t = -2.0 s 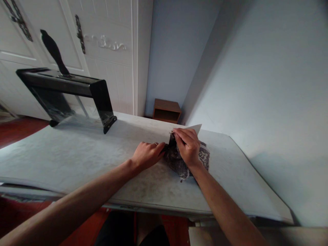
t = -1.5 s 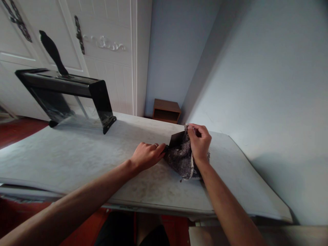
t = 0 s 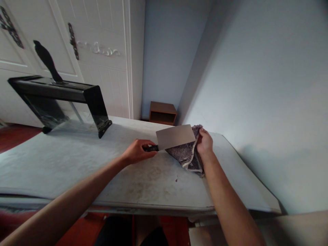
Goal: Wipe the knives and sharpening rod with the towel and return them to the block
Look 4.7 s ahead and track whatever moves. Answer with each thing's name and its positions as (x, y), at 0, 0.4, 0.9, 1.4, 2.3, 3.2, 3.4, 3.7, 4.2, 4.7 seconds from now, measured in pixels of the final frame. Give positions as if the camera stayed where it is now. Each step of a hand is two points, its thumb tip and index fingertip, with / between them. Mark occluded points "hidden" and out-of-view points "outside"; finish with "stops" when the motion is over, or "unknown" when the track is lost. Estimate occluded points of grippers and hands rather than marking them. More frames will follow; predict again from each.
steel cleaver with black handle: (171, 138) (166, 135) (156, 125) (149, 121) (154, 125) (173, 123) (173, 123) (169, 125) (172, 122) (172, 125)
gray-brown patterned towel: (189, 153) (184, 150) (178, 152) (179, 154) (177, 151) (174, 164) (175, 164) (175, 161) (174, 161) (173, 167)
left hand: (156, 152)/(156, 149) (156, 149)/(154, 146) (152, 137)/(149, 140) (143, 133)/(141, 137) (149, 139)/(145, 143) (159, 153)/(153, 154) stops
right hand: (198, 128)/(200, 131) (193, 127)/(195, 128) (185, 131)/(185, 132) (177, 133)/(179, 135) (183, 129)/(183, 129) (161, 143)/(159, 139) (163, 144)/(161, 140) (170, 141)/(168, 142) (169, 136)/(168, 130) (163, 145)/(155, 140)

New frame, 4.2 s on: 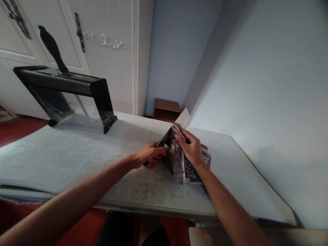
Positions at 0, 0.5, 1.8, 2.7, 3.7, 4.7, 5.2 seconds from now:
steel cleaver with black handle: (181, 121) (181, 124) (179, 121) (169, 130) (167, 140) (172, 131) (168, 123)
gray-brown patterned towel: (182, 162) (181, 169) (191, 152) (183, 157) (194, 149) (186, 155) (179, 162)
left hand: (167, 154)/(158, 153) (167, 155)/(159, 154) (164, 154)/(154, 153) (164, 153)/(155, 148) (166, 157)/(155, 153) (163, 155)/(156, 150) (162, 150)/(156, 145)
right hand: (177, 136)/(176, 129) (170, 144)/(162, 139) (165, 151)/(159, 135) (180, 140)/(177, 125) (177, 139)/(169, 126) (187, 136)/(186, 128) (175, 143)/(173, 134)

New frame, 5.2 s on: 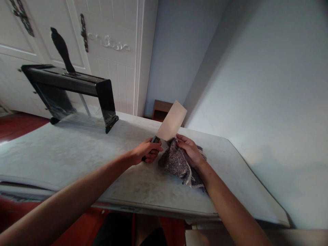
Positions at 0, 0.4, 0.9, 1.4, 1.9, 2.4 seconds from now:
steel cleaver with black handle: (170, 125) (172, 124) (174, 123) (178, 123) (165, 112) (163, 111)
gray-brown patterned towel: (179, 163) (177, 167) (176, 169) (173, 170) (176, 163) (173, 161)
left hand: (163, 150)/(157, 146) (166, 150)/(157, 148) (167, 155)/(155, 156) (165, 154)/(157, 157) (164, 143)/(154, 145) (154, 130)/(156, 138)
right hand: (175, 144)/(173, 135) (175, 149)/(171, 140) (177, 151)/(173, 139) (177, 152)/(174, 142) (183, 146)/(177, 134) (178, 142)/(174, 135)

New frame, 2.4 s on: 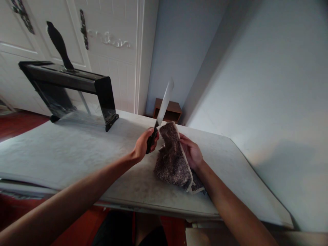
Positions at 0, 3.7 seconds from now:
steel cleaver with black handle: (163, 109) (185, 117)
left hand: (154, 129)/(157, 137) (168, 157)/(168, 153)
right hand: (179, 141)/(174, 134) (167, 146)/(171, 145)

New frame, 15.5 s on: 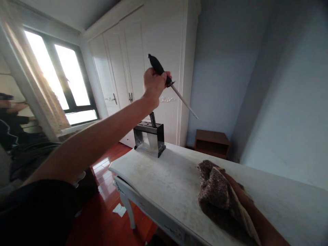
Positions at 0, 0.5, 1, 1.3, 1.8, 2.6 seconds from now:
sharpening rod with black handle: (168, 81) (194, 138) (200, 152) (201, 157) (204, 163) (204, 171)
left hand: (167, 74)/(163, 70) (190, 136)/(185, 133) (197, 150)/(193, 148) (199, 155)/(195, 153) (200, 167)/(199, 164) (200, 172)/(200, 171)

